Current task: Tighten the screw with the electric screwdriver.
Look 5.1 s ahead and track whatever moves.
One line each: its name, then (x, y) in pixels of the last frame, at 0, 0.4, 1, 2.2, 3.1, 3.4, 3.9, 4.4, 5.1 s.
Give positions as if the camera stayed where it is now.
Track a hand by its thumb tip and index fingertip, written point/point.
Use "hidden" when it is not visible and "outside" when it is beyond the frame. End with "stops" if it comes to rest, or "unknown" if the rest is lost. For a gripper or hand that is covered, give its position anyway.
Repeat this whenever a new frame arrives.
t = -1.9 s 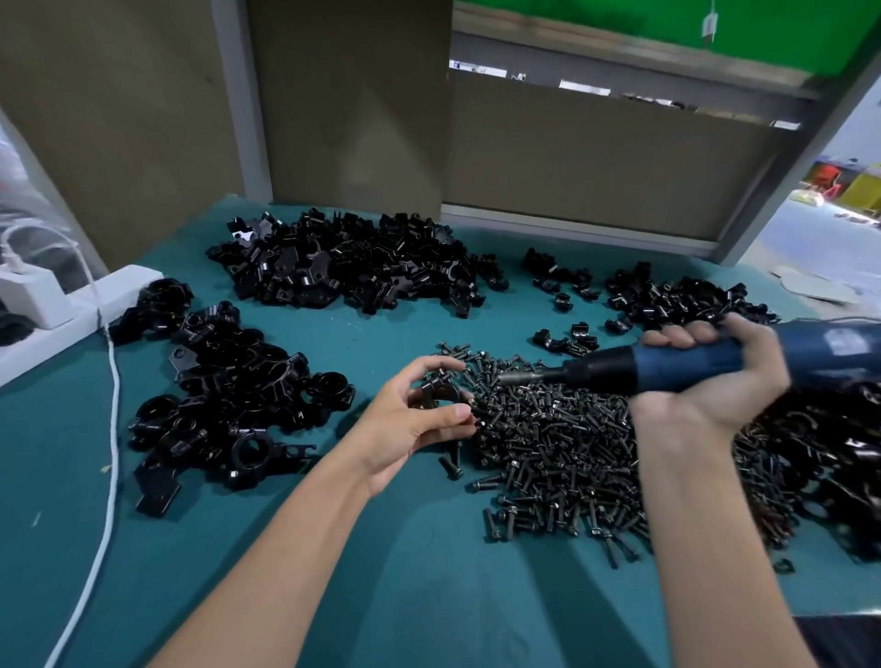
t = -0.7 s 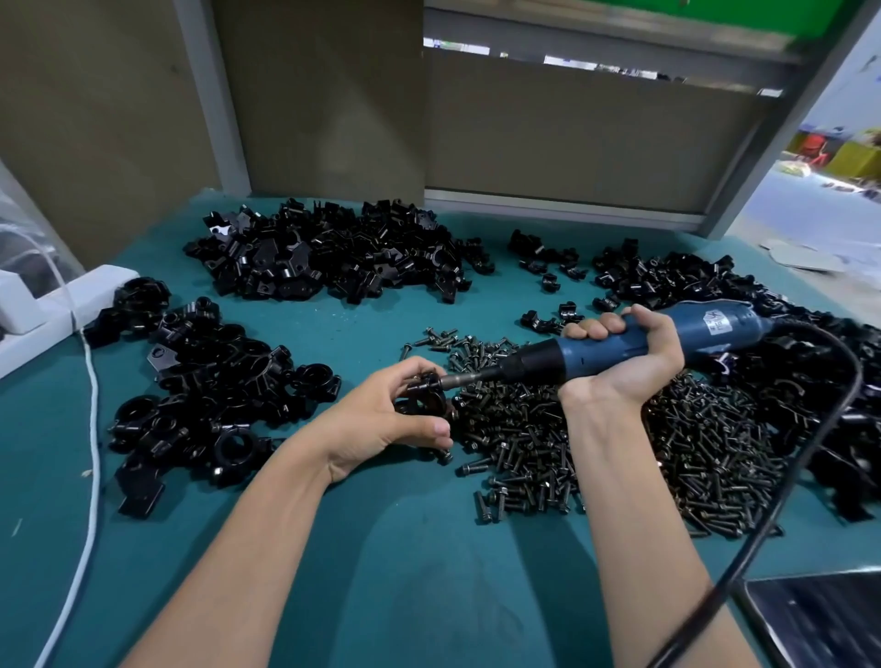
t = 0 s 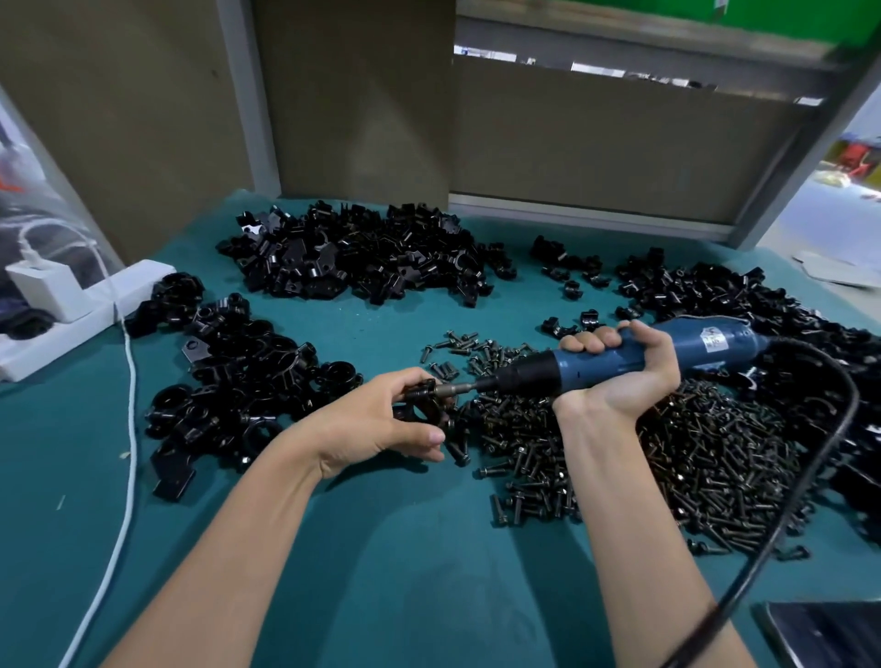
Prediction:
blue electric screwdriver: (615, 359) (614, 363) (618, 362) (685, 358) (652, 371) (655, 371) (656, 371) (658, 370) (763, 354)
assembled black ring clamp: (421, 409) (420, 403) (426, 405) (440, 449) (426, 411) (427, 409) (428, 411) (431, 413) (417, 387)
left hand: (443, 438)/(446, 401) (441, 434)/(444, 390) (446, 436)/(445, 397) (458, 473)/(470, 456) (451, 448)/(452, 404) (453, 443)/(454, 402) (458, 447)/(456, 403) (458, 450)/(457, 404) (447, 414)/(442, 383)
right hand: (626, 321)/(621, 334) (628, 323)/(623, 338) (635, 320)/(628, 341) (702, 334)/(676, 300) (672, 339)/(654, 326) (678, 342)/(661, 329) (680, 341)/(662, 328) (682, 342)/(665, 327) (748, 314)/(746, 295)

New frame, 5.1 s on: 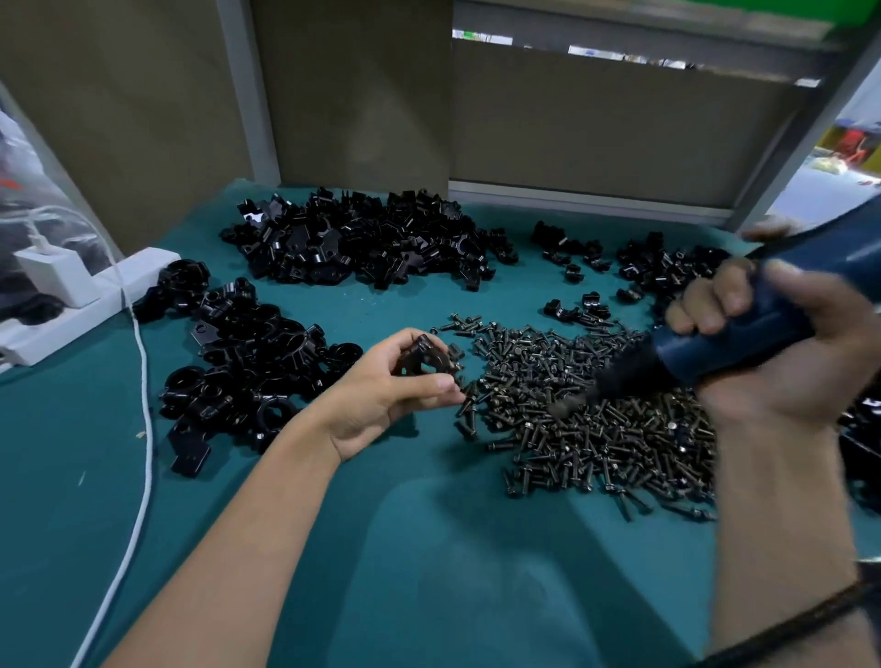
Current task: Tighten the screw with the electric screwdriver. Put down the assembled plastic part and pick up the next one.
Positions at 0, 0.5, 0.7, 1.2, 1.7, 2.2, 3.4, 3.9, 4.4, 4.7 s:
blue electric screwdriver: (764, 317) (580, 548) (574, 561) (574, 561) (574, 561) (574, 561) (574, 561) (644, 462) (715, 324) (664, 325)
assembled black ring clamp: (425, 362) (411, 347) (425, 354) (425, 362) (420, 354) (434, 367) (427, 360) (413, 354) (415, 358) (427, 368)
dark metal screw: hidden hidden hidden hidden (501, 445) (479, 387) hidden hidden hidden (457, 378)
left hand: (456, 387)/(450, 358) (440, 356)/(428, 332) (457, 375)/(447, 343) (451, 385)/(448, 353) (449, 374)/(440, 345) (462, 391)/(458, 357) (459, 387)/(449, 349) (453, 366)/(434, 345) (446, 350)/(437, 350) (458, 392)/(448, 361)
right hand: (750, 277)/(748, 259) (482, 597)/(518, 502) (502, 424)/(507, 390) (502, 326)/(495, 333) (512, 429)/(504, 428) (489, 375)/(487, 375) (508, 472)/(497, 443) (608, 435)/(606, 382) (690, 280)/(709, 282) (651, 282)/(662, 281)

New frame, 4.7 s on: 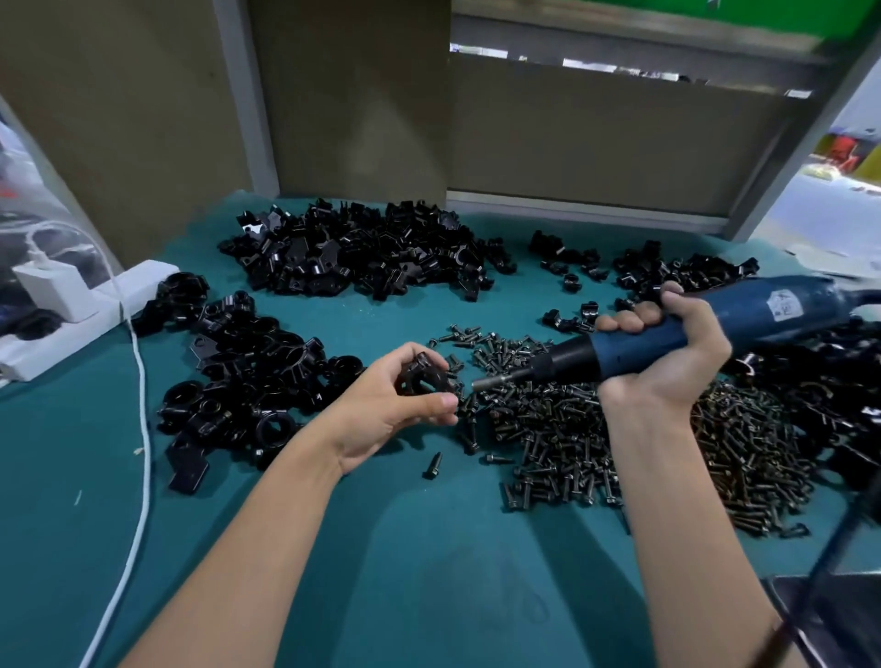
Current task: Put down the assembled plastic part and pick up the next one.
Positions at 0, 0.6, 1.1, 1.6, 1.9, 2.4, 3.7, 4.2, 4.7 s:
blue electric screwdriver: (663, 339) (655, 349) (657, 353) (656, 361) (656, 360) (652, 365) (646, 361) (704, 366) (629, 527)
assembled black ring clamp: (427, 381) (434, 393) (436, 395) (438, 399) (438, 400) (437, 401) (431, 401) (450, 424) (367, 386)
dark metal screw: (457, 391) (460, 405) (461, 409) (462, 415) (462, 416) (460, 415) (455, 418) hidden hidden
left hand: (458, 406)/(448, 374) (468, 428)/(460, 390) (472, 434)/(464, 392) (471, 434)/(467, 392) (471, 435)/(467, 393) (469, 435)/(466, 393) (463, 438)/(461, 395) (471, 472)/(483, 425) (389, 377)/(392, 367)
right hand: (650, 296)/(660, 295) (643, 307)/(653, 311) (646, 313)/(656, 319) (649, 321)/(658, 329) (649, 321)/(656, 330) (650, 324)/(654, 337) (634, 325)/(645, 330) (671, 330)/(679, 311) (563, 611)/(550, 496)

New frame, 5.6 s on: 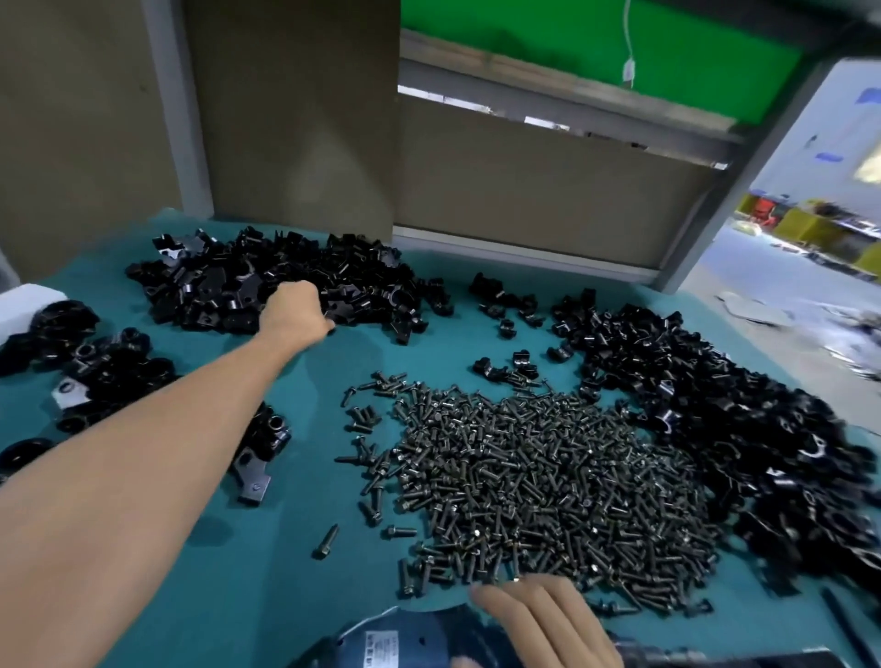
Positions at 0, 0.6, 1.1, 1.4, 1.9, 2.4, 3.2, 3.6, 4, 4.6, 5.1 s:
blue electric screwdriver: (502, 653) (502, 664) outside stops
black clamp bracket with tab: (317, 317) (338, 335) (370, 402) (371, 405) (370, 424) (364, 420) (284, 374) (317, 383) (325, 389) (331, 393) (344, 408)
small black clamp half: (485, 368) (485, 368) (485, 368) (490, 357) (385, 392) (384, 392) (297, 357) (329, 367) (337, 374) (344, 379) (359, 387)
left hand: (330, 322)/(310, 325) (335, 348)/(351, 324) (373, 404)/(385, 382) (378, 413)/(387, 390) (382, 415)/(388, 388) (371, 404)/(385, 384) (286, 358)/(285, 356) (325, 369)/(318, 362) (333, 375)/(331, 368) (335, 381)/(337, 373) (337, 384)/(356, 378)
right hand: (443, 638)/(459, 607) (461, 636)/(456, 618) (500, 373)/(492, 364) (494, 364)/(503, 375) (390, 382)/(375, 371) (396, 366)/(388, 381) (446, 377)/(422, 371) (386, 420)/(367, 405) (375, 421)/(370, 409) (398, 368)/(389, 371) (384, 381)/(370, 383)

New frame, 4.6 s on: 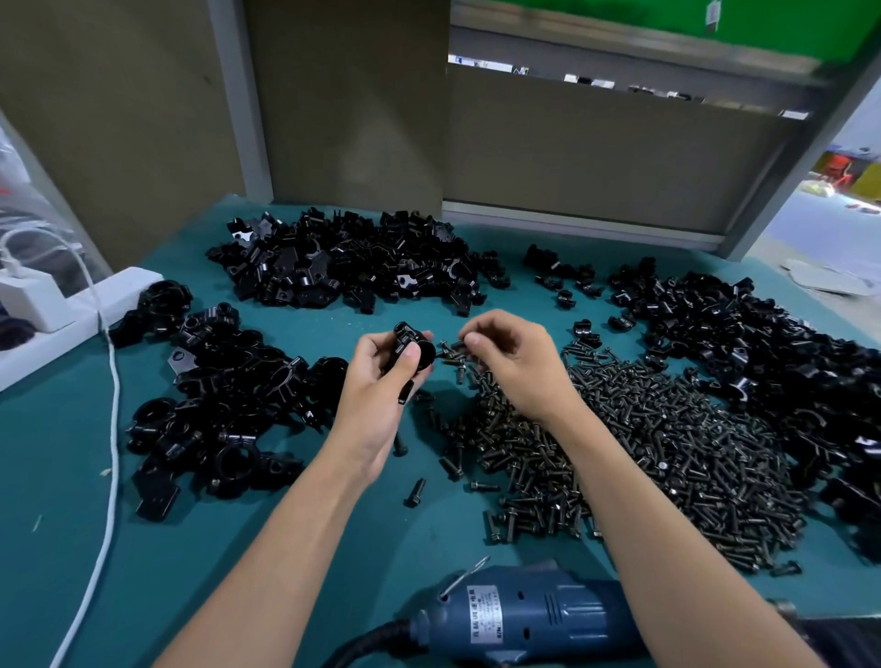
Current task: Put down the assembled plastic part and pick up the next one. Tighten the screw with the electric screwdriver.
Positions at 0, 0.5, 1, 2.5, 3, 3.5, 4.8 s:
blue electric screwdriver: (588, 618) (588, 618) (588, 618) (621, 618) (656, 474) (683, 363) (644, 385)
black clamp bracket with tab: (407, 361) (422, 374) (428, 375) (425, 385) (431, 398) (430, 402) (433, 427)
small black clamp half: (418, 347) (435, 354) (440, 358) (437, 375) (445, 387) (444, 394) (449, 426)
dark metal screw: (461, 346) (450, 354) (462, 333) (437, 362) (441, 372) (439, 379) (443, 411)
left hand: (411, 349)/(412, 342) (417, 350)/(429, 347) (421, 355)/(438, 349) (455, 398)/(447, 350) (463, 417)/(456, 373) (460, 425)/(460, 388) (463, 457)/(460, 418)
right hand: (469, 336)/(462, 339) (457, 348)/(445, 350) (461, 342)/(463, 331) outside/(537, 556) unknown

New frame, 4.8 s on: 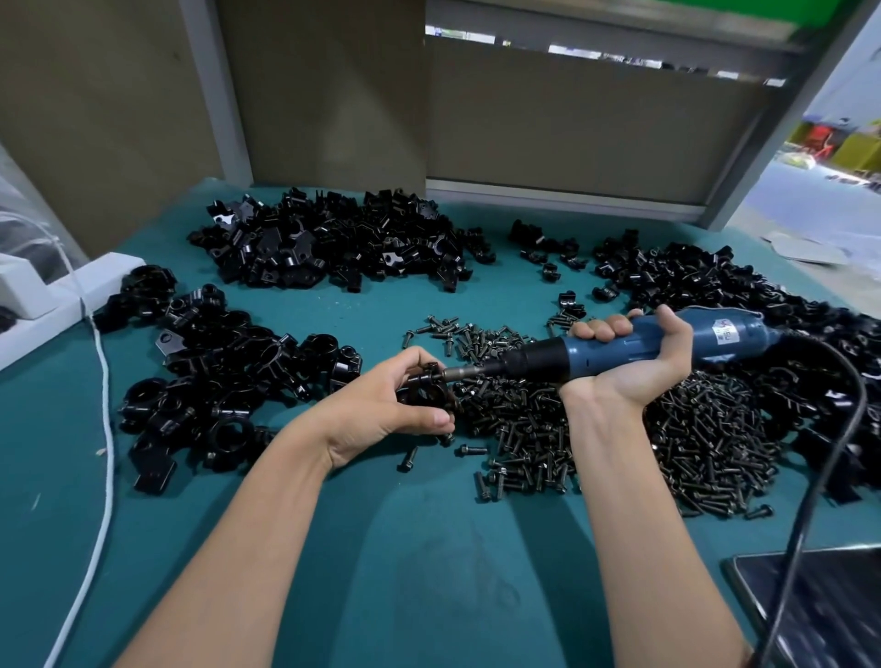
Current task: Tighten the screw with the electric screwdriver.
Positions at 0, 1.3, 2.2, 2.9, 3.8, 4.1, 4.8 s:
blue electric screwdriver: (624, 346) (632, 344) (633, 347) (632, 346) (660, 344) (654, 346) (648, 349)
dark metal screw: (431, 379) (437, 374) (441, 381) (440, 382) (432, 360) (432, 364) (427, 369)
left hand: (452, 422)/(448, 386) (476, 401)/(457, 382) (470, 427)/(464, 389) (468, 426)/(460, 388) (463, 421)/(458, 370) (464, 425)/(459, 374) (454, 420)/(461, 375)
right hand: (647, 304)/(630, 316) (665, 303)/(643, 312) (665, 307)/(642, 317) (662, 306)/(640, 318) (693, 310)/(665, 302) (687, 312)/(658, 307) (682, 315)/(653, 311)

